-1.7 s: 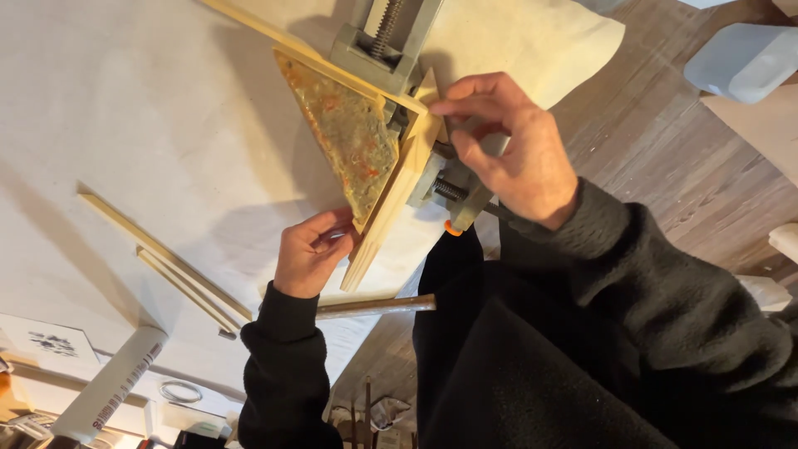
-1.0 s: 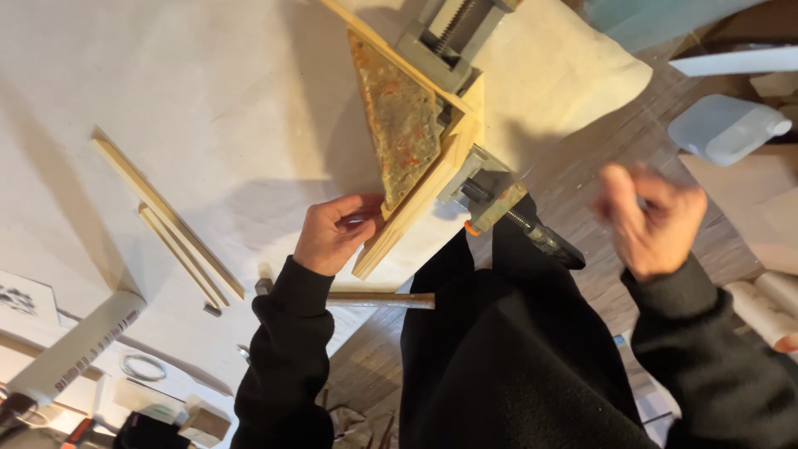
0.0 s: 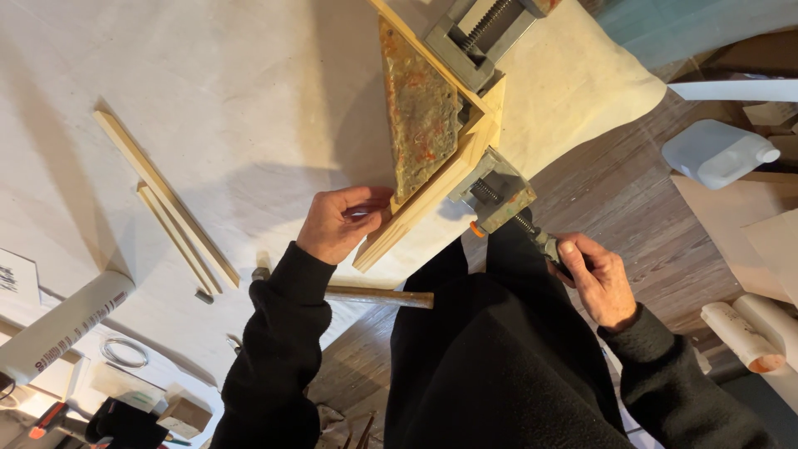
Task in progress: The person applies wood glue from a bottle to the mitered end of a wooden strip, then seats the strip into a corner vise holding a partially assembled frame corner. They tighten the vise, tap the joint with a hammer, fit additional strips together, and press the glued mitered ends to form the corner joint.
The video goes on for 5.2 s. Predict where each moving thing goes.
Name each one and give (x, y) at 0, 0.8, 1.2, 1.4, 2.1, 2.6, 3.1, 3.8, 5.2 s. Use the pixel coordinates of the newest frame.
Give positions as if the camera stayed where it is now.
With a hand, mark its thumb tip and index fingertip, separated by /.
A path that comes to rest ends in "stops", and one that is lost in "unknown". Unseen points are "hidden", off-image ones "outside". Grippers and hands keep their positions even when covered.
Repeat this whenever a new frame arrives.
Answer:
gray metal corner vise: (480, 125) (478, 121) (490, 119) (482, 116) (531, 76) (527, 62) (525, 56) (494, 84) (320, 347)
thick mitered wooden strip: (421, 202) (422, 197) (427, 202) (423, 203) (401, 192) stops
small strip of metal brads: (204, 297) (204, 297) (204, 297) (204, 297) (204, 297) (204, 297) (204, 297) (204, 297) (290, 418)
left hand: (384, 218)/(387, 195) (382, 215)/(385, 194) (391, 217)/(392, 194) (396, 217)/(387, 188) (582, 227)/(567, 250) (557, 216)/(562, 243) (562, 199)/(566, 227) (566, 227)/(545, 210) (323, 377)/(330, 354)
right hand: (561, 242)/(544, 255) (525, 253)/(539, 236) (525, 239)/(543, 251) (518, 248)/(536, 259) outside outside (561, 22)/outside (546, 76)/(531, 69) (312, 395)/(294, 398)

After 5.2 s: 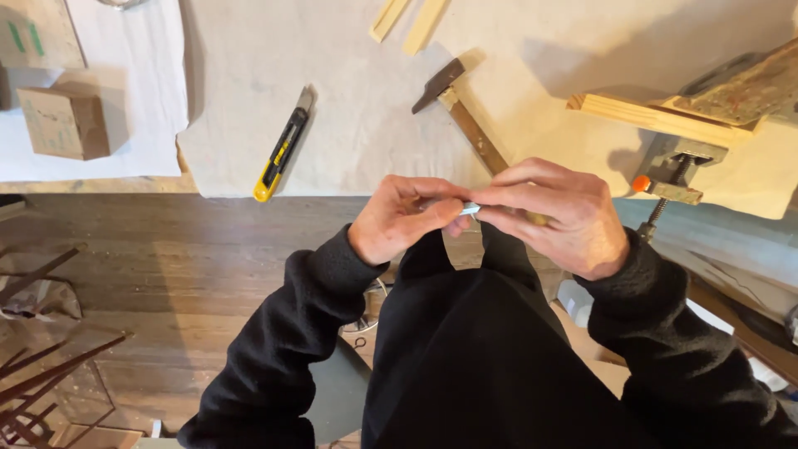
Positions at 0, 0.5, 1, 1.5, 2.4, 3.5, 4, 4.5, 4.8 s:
gray metal corner vise: (686, 162) (686, 162) (686, 162) (686, 162) (686, 162) (787, 123) (738, 118) (708, 104) outside
small strip of metal brads: (466, 208) (478, 227) (496, 242) (484, 239) (399, 134) stops
tiny metal brad nail: hidden hidden hidden (514, 223) (535, 218) outside outside (761, 119) (772, 108)
left hand: (460, 210)/(473, 198) (480, 232)/(486, 220) (490, 239)/(498, 231) (474, 232)/(487, 224) (522, 231)/(534, 224) (701, 222)/(688, 179) (653, 186)/(668, 141) (663, 152)/(714, 92) (797, 105)/outside
right hand: (484, 212)/(476, 195) (489, 238)/(487, 220) (500, 246)/(503, 230) (518, 230)/(515, 225) (547, 218)/(539, 228) outside outside (770, 117)/(778, 114) (783, 113)/(788, 105)

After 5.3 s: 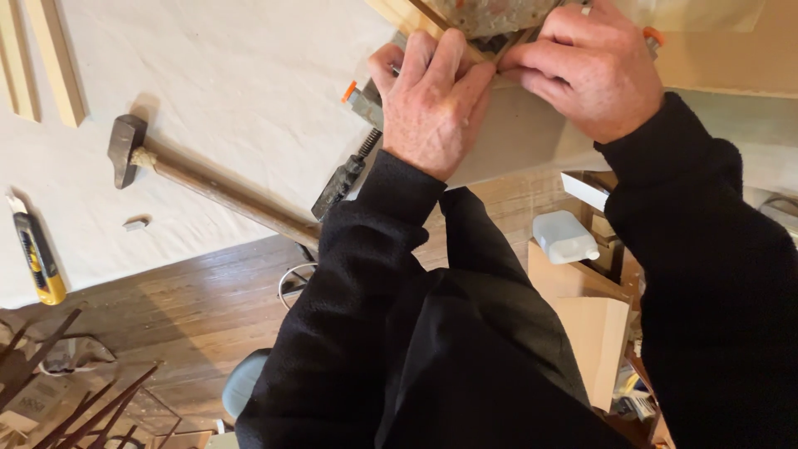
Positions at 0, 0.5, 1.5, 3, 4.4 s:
wooden-handled hammer: (218, 193) (241, 190) (327, 296) (533, 197) (536, 202)
left hand: (487, 72)/(486, 65) (505, 84)/(497, 94) (505, 84)/(501, 91) (482, 93)/(476, 94) (485, 91)/(480, 85)
right hand: (515, 71)/(512, 64) (353, 309)/(357, 292) (357, 322)/(377, 294) (515, 291)/(546, 251) (519, 289)/(548, 254)

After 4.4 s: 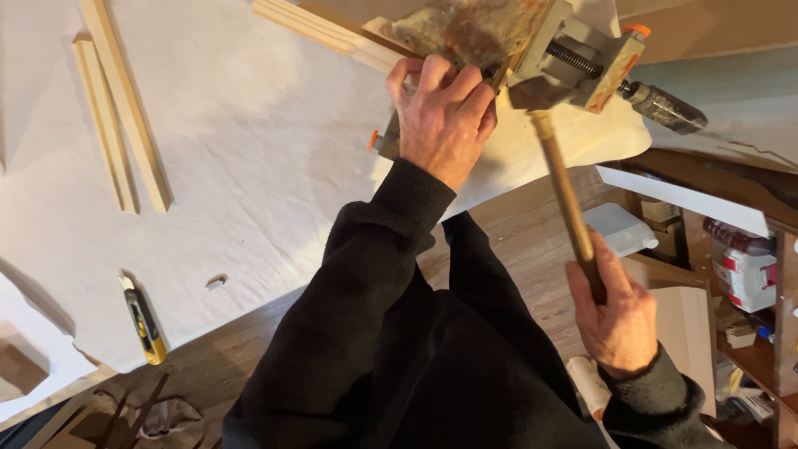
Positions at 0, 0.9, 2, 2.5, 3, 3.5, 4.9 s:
gray metal corner vise: (549, 60) (545, 40) (537, 53) stops
paint-speckled triangular board: (476, 30) (497, 9) (473, 99) stops
L-shaped wooden frame corner: (509, 65) (512, 40) (505, 74) stops
thick mitered wooden strip: (330, 35) (370, 40) (342, 81) stops
wooden-handled hammer: (561, 181) (666, 207) (569, 152) (622, 152) (643, 163) (571, 152) (475, 193)
left hand: (488, 100)/(482, 97) (479, 90)/outside (492, 96)/(484, 13) (486, 93)/(479, 17) (491, 97)/(483, 18) (489, 103)/(483, 21) (498, 156)/(421, 118)
right hand: (574, 268)/(592, 228) (669, 319)/(681, 300) (592, 244)/(597, 223) (611, 253)/(613, 227) (607, 259)/(610, 238) (587, 247)/(591, 231) (519, 318)/(517, 278)

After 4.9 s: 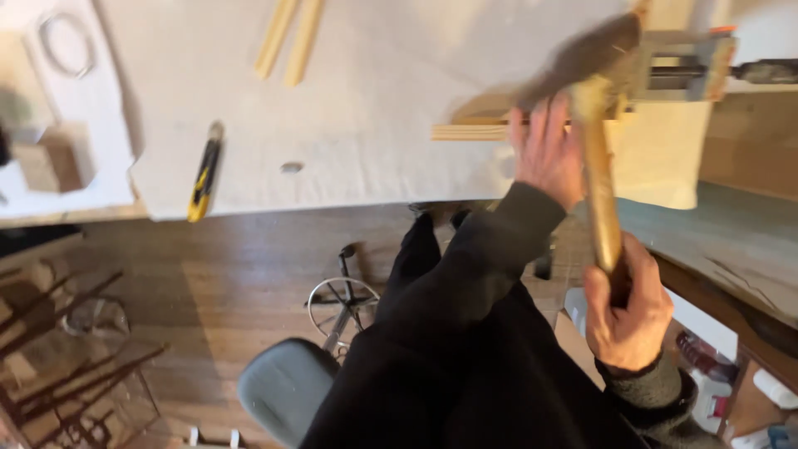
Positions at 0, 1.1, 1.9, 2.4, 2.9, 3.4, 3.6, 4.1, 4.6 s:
gray metal corner vise: (661, 72) (648, 138) (654, 125) (653, 116) (664, 115) (674, 103) (717, 91) stops
paint-speckled triangular board: (607, 112) (607, 112) (607, 112) (607, 112) (607, 112) (607, 112) (607, 112) (618, 104) (544, 64)
L-shaped wooden frame corner: (638, 19) (638, 19) (638, 19) (638, 19) (638, 19) (638, 19) (638, 19) (638, 19) (659, 89)
wooden-handled hammer: (598, 168) (388, 194) stops
left hand: (607, 164)/(581, 93) (591, 275)/(573, 284) (587, 264)/(573, 258) (551, 261)/(571, 267) (583, 277)/(552, 266) (550, 258)/(582, 264) (593, 230)/(558, 210) (636, 143)/(599, 84) (563, 100)/(533, 49)
right hand: (594, 276)/(616, 239) (754, 141)/outside outside/(796, 105) outside outside outside outside (797, 56)/outside (673, 33)/(693, 16)

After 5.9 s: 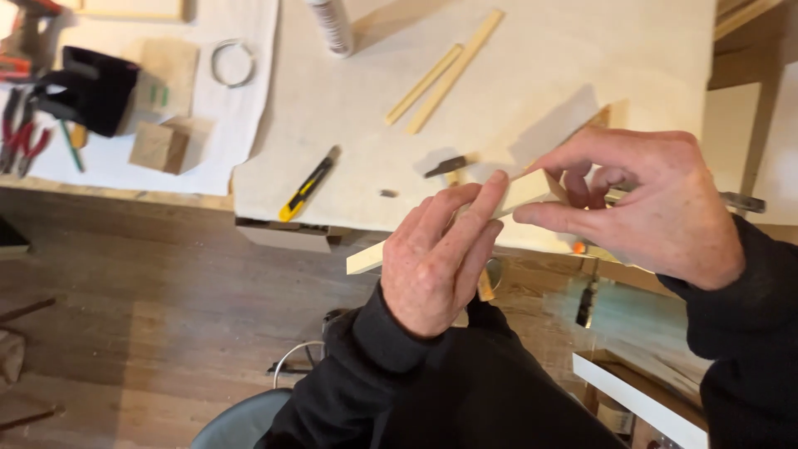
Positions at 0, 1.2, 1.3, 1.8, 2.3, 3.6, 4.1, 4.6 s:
L-shaped wooden frame corner: (530, 190) (475, 210) (470, 218) (446, 263) (425, 278) (387, 283) (473, 301) (500, 300)
left hand: (497, 228)/(500, 177) (458, 235)/(457, 199) (451, 248)/(453, 204) (436, 280)/(445, 235) (430, 294)/(437, 249) (409, 294)/(410, 250) (452, 310)/(464, 272) (474, 308)/(493, 280)
right hand: (531, 223)/(539, 174) (588, 325)/(645, 216) (596, 291)/(671, 206) (533, 391)/(558, 283) (639, 436)/(681, 295) (619, 362)/(568, 210) (690, 295)/(478, 184) (555, 340)/(421, 198)

